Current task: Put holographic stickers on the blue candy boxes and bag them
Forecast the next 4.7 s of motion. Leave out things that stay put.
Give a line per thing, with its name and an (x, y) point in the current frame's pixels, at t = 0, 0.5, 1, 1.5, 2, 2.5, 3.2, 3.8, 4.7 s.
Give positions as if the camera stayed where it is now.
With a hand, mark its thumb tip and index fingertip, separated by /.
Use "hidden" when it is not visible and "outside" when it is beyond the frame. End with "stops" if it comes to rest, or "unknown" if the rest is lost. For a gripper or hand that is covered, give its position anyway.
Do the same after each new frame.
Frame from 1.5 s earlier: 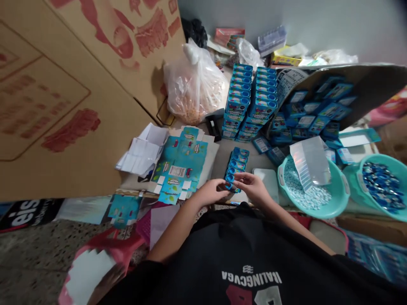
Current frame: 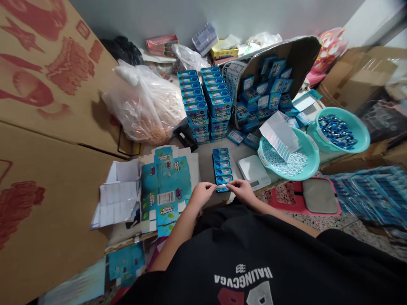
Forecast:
holographic sticker sheet: (279, 134) (279, 134) (279, 134) (279, 135) (272, 137) (268, 141) (275, 145) (257, 170) (247, 164)
left hand: (216, 185)/(218, 188) (215, 184)/(216, 186) (216, 188)/(214, 187) (205, 192)/(203, 190) (212, 195)/(210, 194) (215, 193)/(207, 193) (281, 174)/(255, 156) (250, 186)/(252, 173) (257, 178)/(260, 175)
right hand: (226, 185)/(227, 187) (227, 186)/(227, 188) (227, 186)/(233, 181) (291, 143)/(294, 137) (282, 132)/(285, 127) (273, 133)/(274, 126) (282, 169)/(279, 175) (273, 160)/(270, 162) (259, 153)/(254, 157)

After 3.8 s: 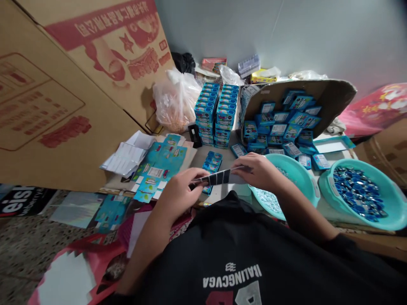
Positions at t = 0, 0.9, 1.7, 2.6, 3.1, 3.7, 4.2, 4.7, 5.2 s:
holographic sticker sheet: (221, 176) (220, 170) (288, 174) stops
holographic sticker strip: hidden hidden (204, 172) (207, 167) (209, 169) (204, 177) stops
left hand: (202, 182)/(210, 172) (213, 180)/(216, 178) (203, 179)/(197, 154) (211, 174)/(203, 155) (207, 174)/(208, 176) (202, 179)/(206, 181) (201, 178)/(201, 180) (198, 172)/(200, 172) (199, 171)/(200, 175)
right hand: (234, 170)/(232, 172) (226, 160)/(222, 162) (216, 169)/(212, 159) (208, 166)/(210, 159) (209, 162)/(211, 161) (203, 178)/(204, 173) (200, 178)/(202, 181) (202, 175)/(204, 180) (206, 176)/(208, 173)

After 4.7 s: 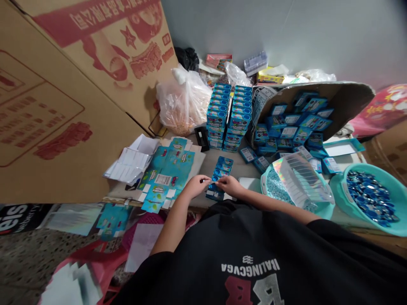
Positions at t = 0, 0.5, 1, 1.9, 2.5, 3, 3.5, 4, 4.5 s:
holographic sticker sheet: (301, 180) (301, 180) (301, 180) (297, 171) (233, 170) (199, 170) (212, 176) (236, 187) (229, 184)
left hand: (211, 180)/(211, 180) (211, 179)/(212, 182) (210, 182)/(210, 183) (206, 194)/(205, 195) (219, 175)/(217, 168) (211, 178)/(205, 180) (222, 185)/(214, 176) (222, 191)/(228, 178) (225, 193)/(231, 191)
right hand: (215, 183)/(217, 189) (219, 184)/(220, 181) (220, 188)/(224, 185) (291, 177)/(295, 168) (271, 179)/(258, 176) (244, 190)/(227, 179) (235, 184)/(228, 167) (237, 185)/(231, 190) (241, 179)/(233, 180)

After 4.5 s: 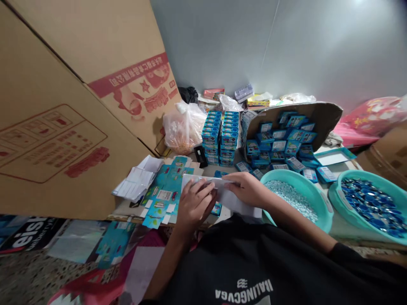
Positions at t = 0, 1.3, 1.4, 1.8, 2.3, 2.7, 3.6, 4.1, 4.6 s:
holographic sticker sheet: (221, 193) (284, 191) (284, 191) (284, 191) (284, 191) (284, 191) (279, 189) (219, 189) (209, 182)
holographic sticker strip: hidden (214, 183) (215, 181) (212, 183) (211, 189) (212, 191) stops
left hand: (213, 197)/(217, 194) (214, 190)/(213, 176) (217, 190)/(215, 178) (211, 189)/(211, 191) (210, 190)/(211, 192) (212, 190)/(210, 192) (205, 196)/(201, 198) (220, 184)/(213, 172) (204, 172)/(215, 168)
right hand: (225, 183)/(219, 185) (219, 185)/(217, 185) (216, 182)/(215, 178) (212, 180)/(219, 176) (213, 186)/(214, 187) (216, 191)/(216, 191) (287, 187)/(291, 181) (252, 187)/(239, 185) (226, 183)/(221, 168)

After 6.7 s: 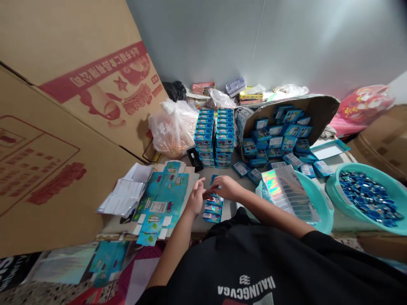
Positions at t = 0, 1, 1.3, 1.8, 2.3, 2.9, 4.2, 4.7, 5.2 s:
holographic sticker strip: (206, 191) (213, 191) (211, 192) (215, 191) (212, 190) (213, 191) (217, 192) stops
left hand: (201, 180)/(205, 179) (212, 190)/(210, 195) (210, 190)/(207, 195) (211, 190)/(208, 192) (210, 190)/(207, 192) (209, 189)/(205, 193) (237, 223)/(237, 226) unknown
right hand: (211, 191)/(209, 193) (217, 189)/(221, 188) (216, 191)/(221, 192) (219, 191)/(222, 194) (217, 192)/(218, 195) (220, 192)/(223, 191) unknown

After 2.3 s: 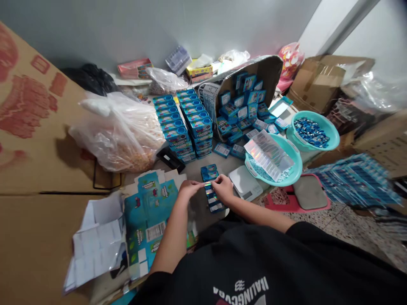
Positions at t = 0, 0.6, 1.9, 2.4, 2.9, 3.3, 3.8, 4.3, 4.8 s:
holographic sticker sheet: (268, 155) (268, 155) (268, 155) (268, 155) (266, 156) (245, 178) (250, 176) (260, 181) (269, 158)
left hand: (205, 184)/(202, 187) (204, 183)/(201, 189) (241, 199)/(242, 201) unknown

